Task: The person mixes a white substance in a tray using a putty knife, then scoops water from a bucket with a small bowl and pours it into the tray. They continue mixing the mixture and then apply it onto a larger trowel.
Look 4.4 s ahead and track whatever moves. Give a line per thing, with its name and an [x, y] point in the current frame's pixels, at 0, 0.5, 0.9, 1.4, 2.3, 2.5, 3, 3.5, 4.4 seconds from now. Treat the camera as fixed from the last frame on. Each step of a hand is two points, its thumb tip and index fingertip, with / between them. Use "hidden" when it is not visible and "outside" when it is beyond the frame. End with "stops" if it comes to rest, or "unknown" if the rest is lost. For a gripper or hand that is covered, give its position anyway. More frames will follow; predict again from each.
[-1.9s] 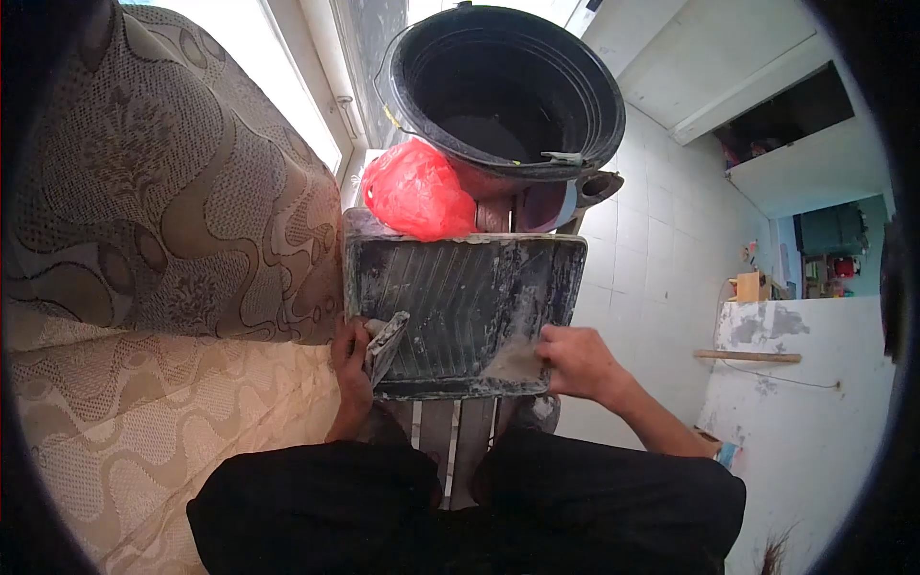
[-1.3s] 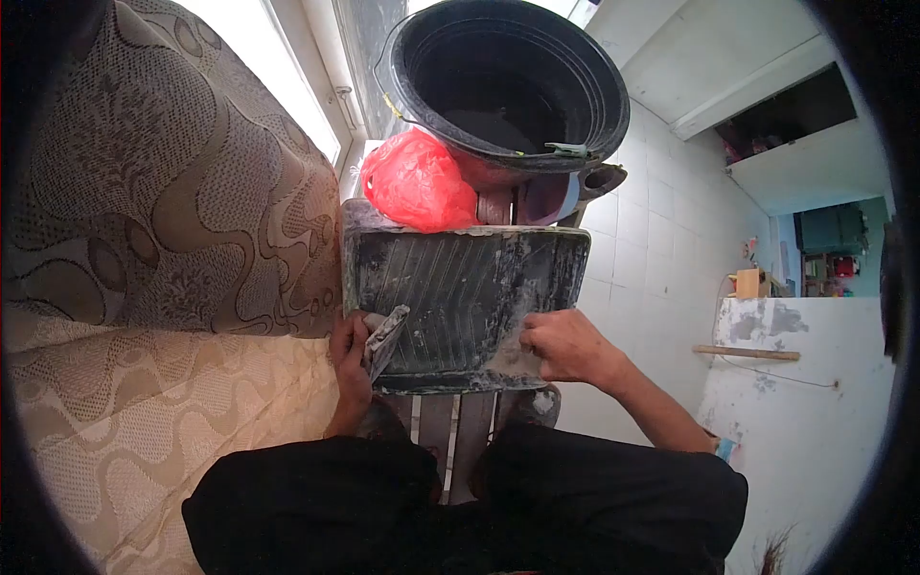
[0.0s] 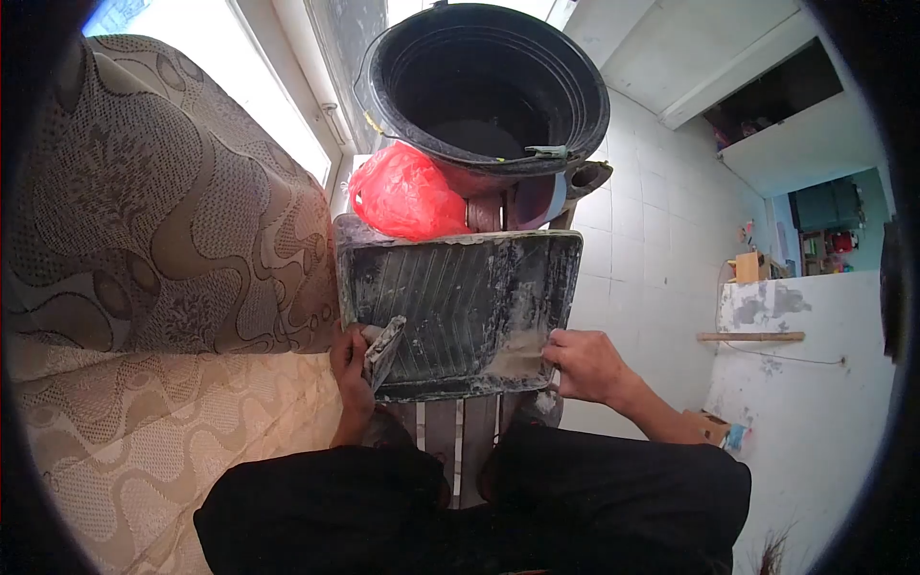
narrow putty knife with dark handle: [538, 355] [534, 353] [532, 361] [533, 376] [544, 343] [531, 342] [535, 353] [536, 333] [527, 332]
right hand: [559, 377]/[551, 361] [552, 366]/[545, 355] [551, 371]/[546, 362] [552, 401]/[547, 392] [566, 349]/[560, 346] [554, 344]/[547, 339] [553, 365]/[544, 355] [551, 333]/[544, 327] [542, 335]/[536, 325]

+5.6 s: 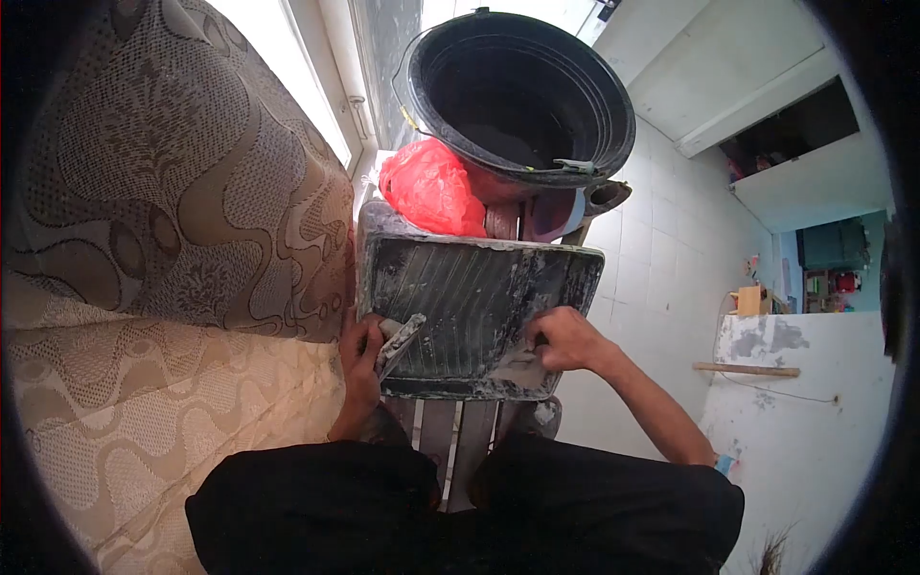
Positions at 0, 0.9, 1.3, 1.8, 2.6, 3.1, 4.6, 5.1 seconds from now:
narrow putty knife with dark handle: [529, 349] [534, 351] [533, 343] [528, 352] [536, 340] [541, 350] [547, 326] [538, 343]
right hand: [548, 351]/[536, 343] [549, 354]/[541, 344] [549, 345]/[538, 337] [549, 353]/[538, 346] [548, 352]/[540, 341] [558, 352]/[551, 344] [572, 322]/[562, 316] [553, 342]/[544, 335]

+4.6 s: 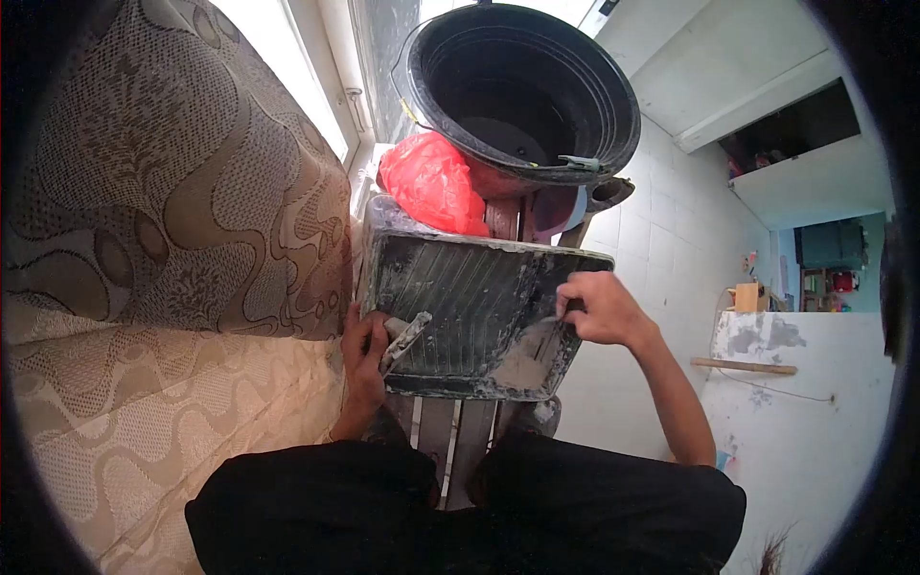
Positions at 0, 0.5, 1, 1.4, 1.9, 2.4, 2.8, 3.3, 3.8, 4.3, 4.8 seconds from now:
narrow putty knife with dark handle: [551, 325] [541, 342] [547, 356] [540, 353] [541, 346] [538, 348] [535, 352] [540, 350] [549, 347] [531, 391] [529, 386]
right hand: [576, 322]/[566, 315] [556, 341]/[547, 334] [559, 357]/[550, 351] [554, 360]/[544, 352] [553, 355]/[545, 346] [553, 356]/[545, 351] [553, 361]/[547, 352] [556, 358]/[550, 350] [560, 360]/[553, 351] [556, 412]/[549, 399] [548, 416]/[539, 405]

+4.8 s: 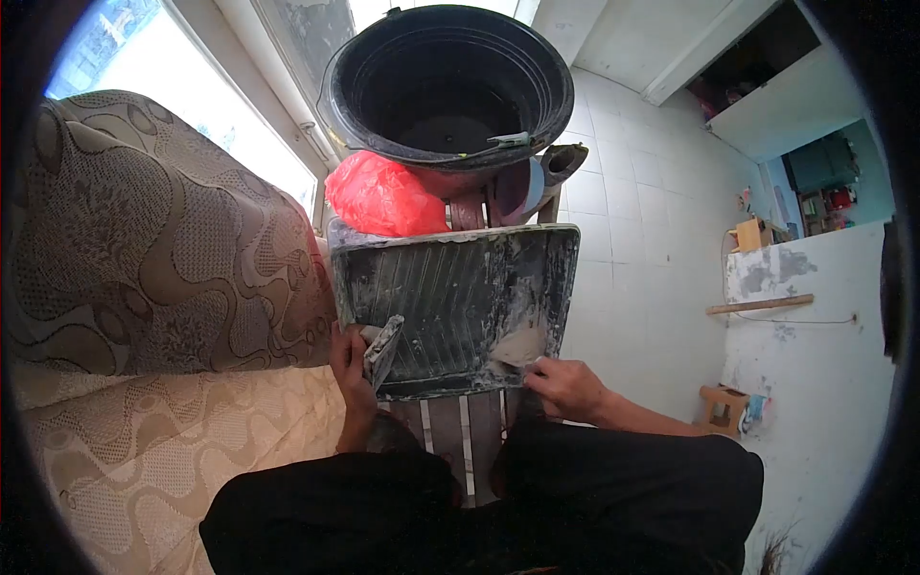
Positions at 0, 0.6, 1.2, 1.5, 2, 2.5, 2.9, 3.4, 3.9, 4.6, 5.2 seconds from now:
narrow putty knife with dark handle: [517, 369] [520, 371] [539, 374] [544, 356] [537, 365] [534, 368] [524, 367] [512, 370] [522, 339] [528, 338] [534, 310]
right hand: [544, 396]/[530, 386] [547, 392]/[536, 388] [565, 384]/[558, 383] [565, 361]/[557, 359] [563, 373]/[555, 373] [558, 386]/[548, 384] [549, 386]/[539, 384] [543, 386]/[532, 382] [549, 336]/[538, 333] [553, 334]/[542, 332] [547, 312]/[539, 310]

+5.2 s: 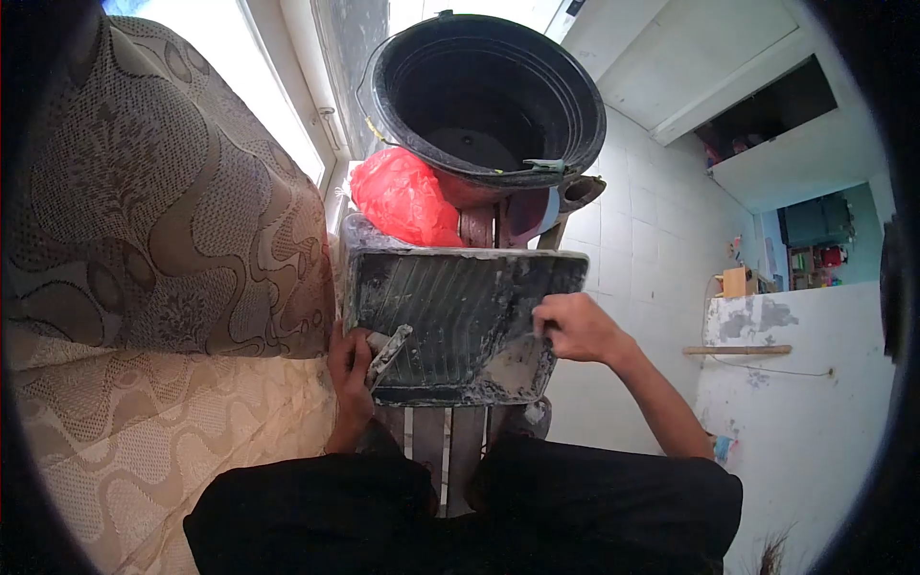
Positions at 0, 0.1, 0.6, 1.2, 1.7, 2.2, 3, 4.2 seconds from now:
narrow putty knife with dark handle: [539, 333] [528, 342] [523, 354] [538, 342] [529, 355] [524, 370] [522, 364] [521, 404]
right hand: [551, 337]/[544, 334] [545, 343]/[541, 339] [544, 357]/[536, 351] [557, 340]/[548, 337] [547, 360]/[540, 357] [544, 372]/[535, 371] [544, 360]/[530, 362] [542, 425]/[532, 412]

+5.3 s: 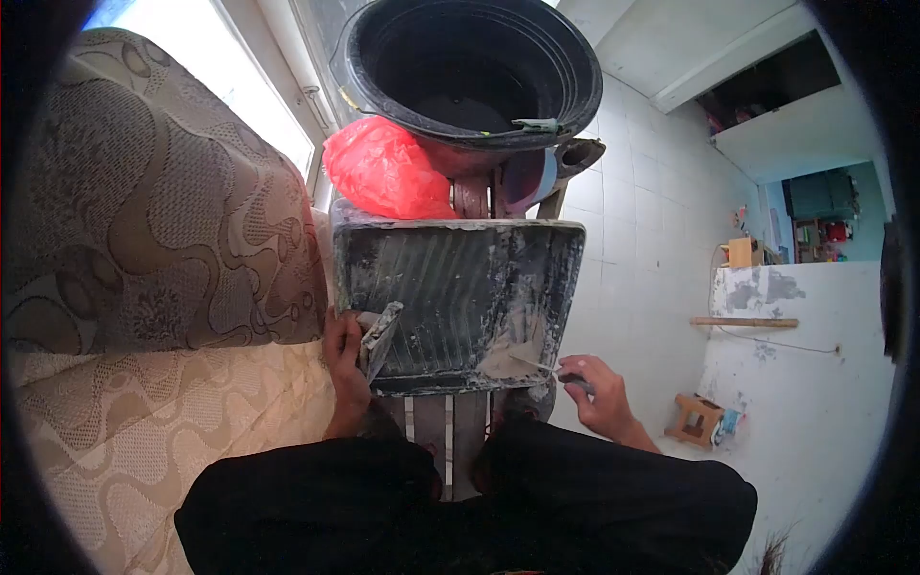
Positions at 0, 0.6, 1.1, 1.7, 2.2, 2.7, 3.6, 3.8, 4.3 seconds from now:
narrow putty knife with dark handle: [551, 372] [545, 372] [568, 395] [553, 403] [580, 393] [582, 368] [564, 376] [552, 378] [552, 373]
wide plaster-caked trowel: [379, 339] [380, 340] [385, 344] [386, 347] [390, 348] stops
left hand: [349, 321]/[361, 324] [345, 326]/[364, 316] [354, 325]/[369, 318] [353, 326]/[368, 319] [356, 329]/[374, 327] [354, 330]/[370, 321] [356, 329]/[378, 336] stops
right hand: [571, 387]/[564, 375] [558, 398]/[549, 390] [583, 426]/[576, 420] [576, 421]/[572, 420] [609, 415]/[603, 396] [609, 374]/[603, 367] [583, 383]/[585, 379] [570, 394]/[574, 390] [563, 390]/[566, 385]

